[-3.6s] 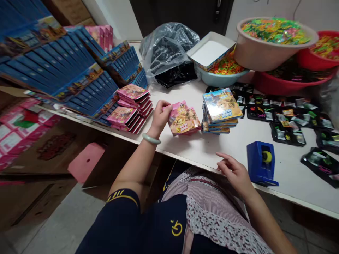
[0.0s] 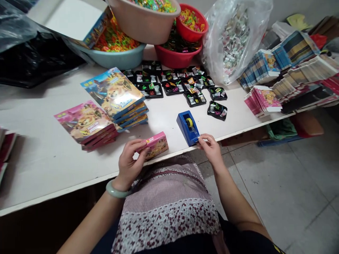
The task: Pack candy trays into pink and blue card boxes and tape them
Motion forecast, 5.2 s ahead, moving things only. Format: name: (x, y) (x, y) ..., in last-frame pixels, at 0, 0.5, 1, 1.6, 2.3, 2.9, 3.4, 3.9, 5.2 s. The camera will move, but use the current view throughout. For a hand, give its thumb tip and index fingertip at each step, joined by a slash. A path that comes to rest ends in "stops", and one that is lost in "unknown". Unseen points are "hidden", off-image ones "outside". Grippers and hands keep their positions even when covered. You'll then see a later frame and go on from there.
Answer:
pink card box: (154, 147) (159, 147) (160, 147) (79, 127) (81, 122) stops
pink card box: outside outside outside outside outside (148, 152) (146, 155) (146, 160) (155, 146)
left hand: (147, 150)/(146, 144) (151, 151)/(150, 147) (155, 154)/(161, 145) (46, 115)/(43, 111) outside (134, 156)/(131, 146) (138, 162)/(133, 158) (137, 170)/(138, 164) (150, 151)/(150, 147)
right hand: (199, 138)/(199, 139) (194, 151)/(194, 154) (159, 147)/(163, 130) (154, 165)/(152, 158) (137, 178)/(130, 169) (159, 150)/(157, 144) (152, 155)/(153, 152) (154, 161)/(150, 159) (185, 153)/(183, 154)

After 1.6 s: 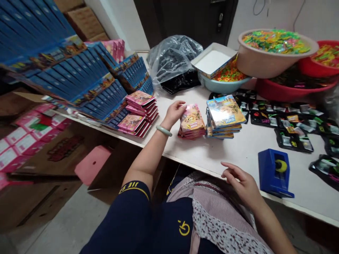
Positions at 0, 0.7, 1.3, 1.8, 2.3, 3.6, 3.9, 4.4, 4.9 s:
pink card box: (131, 122) (125, 123) (221, 158) (221, 159) (219, 163) (230, 157) (235, 159) (184, 113) (192, 114)
left hand: (183, 105)/(182, 102) (124, 127)/(125, 126) (212, 153)/(215, 145) (216, 160)/(215, 155) (212, 165)/(218, 162) (227, 158)/(231, 155) (229, 162)/(243, 157) (177, 104)/(178, 102) (146, 122)/(140, 119)
right hand: (225, 172)/(221, 165) (210, 171)/(208, 161) (233, 162)/(233, 156) (230, 163)/(231, 161) (229, 169)/(226, 165) (265, 185)/(259, 184) (239, 159)/(240, 147) (235, 171)/(232, 161) (231, 173)/(230, 167)

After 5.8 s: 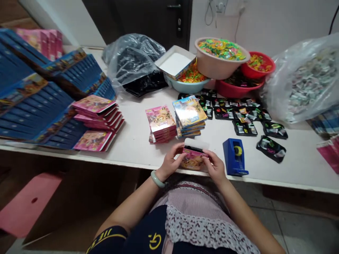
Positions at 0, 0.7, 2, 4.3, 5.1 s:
pink card box: (193, 158) (192, 161) (200, 155) (164, 117) (164, 117)
pink card box: (92, 140) (92, 140) hidden (180, 162) (203, 167)
left hand: (184, 155)/(184, 146) (187, 159)/(187, 156) (193, 154)/(196, 150) (166, 157)/(171, 153) (196, 173)/(198, 165)
right hand: (205, 158)/(202, 152) (200, 159)/(200, 158) (246, 171)/(244, 173) (183, 171)/(189, 158) unknown

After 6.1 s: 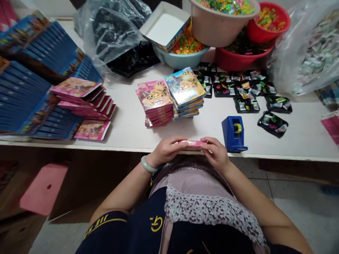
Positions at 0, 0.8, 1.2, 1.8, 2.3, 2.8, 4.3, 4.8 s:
pink card box: (194, 145) (198, 136) (199, 137) (200, 136) (153, 96) (156, 92) stops
pink card box: (92, 130) (92, 130) (92, 130) (92, 130) (92, 130) (92, 137) (194, 131) (199, 142)
left hand: (181, 149)/(190, 145) (189, 138)/(194, 133) (193, 139)/(197, 135) (196, 145)/(204, 138) (136, 76)/(138, 76) (107, 142)/(104, 141) unknown
right hand: (203, 150)/(198, 147) (243, 142)/(240, 144) (241, 151)/(239, 155) (201, 140)/(208, 124) (202, 148)/(199, 142) (197, 153)/(197, 148) (202, 138)/(207, 134) (207, 147)/(204, 142)

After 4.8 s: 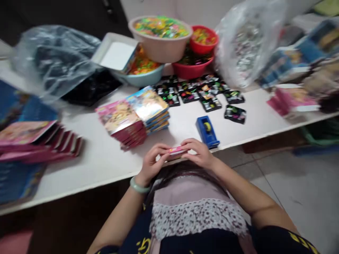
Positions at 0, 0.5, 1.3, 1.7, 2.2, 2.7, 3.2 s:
pink card box: (176, 152) (178, 156) (175, 149) (174, 149) (177, 149) (179, 150) (180, 145)
left hand: (168, 156)/(169, 156) (168, 161)/(168, 156) (169, 150)/(170, 147) (171, 151)/(171, 147) (171, 152)/(172, 148) (172, 154)/(173, 153) (174, 153)/(179, 143)
right hand: (182, 156)/(178, 152) (183, 155)/(179, 153) (217, 143)/(215, 144) (217, 145)/(215, 149) (218, 146)/(219, 149) (195, 161)/(191, 162) (178, 147)/(180, 132)

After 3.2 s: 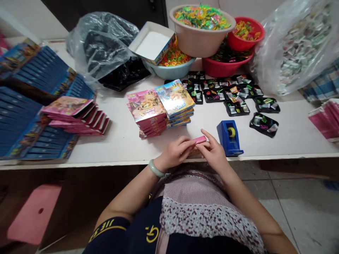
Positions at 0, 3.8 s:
left hand: (193, 150)/(200, 141) (302, 177)/(327, 160)
right hand: (197, 145)/(201, 130) outside

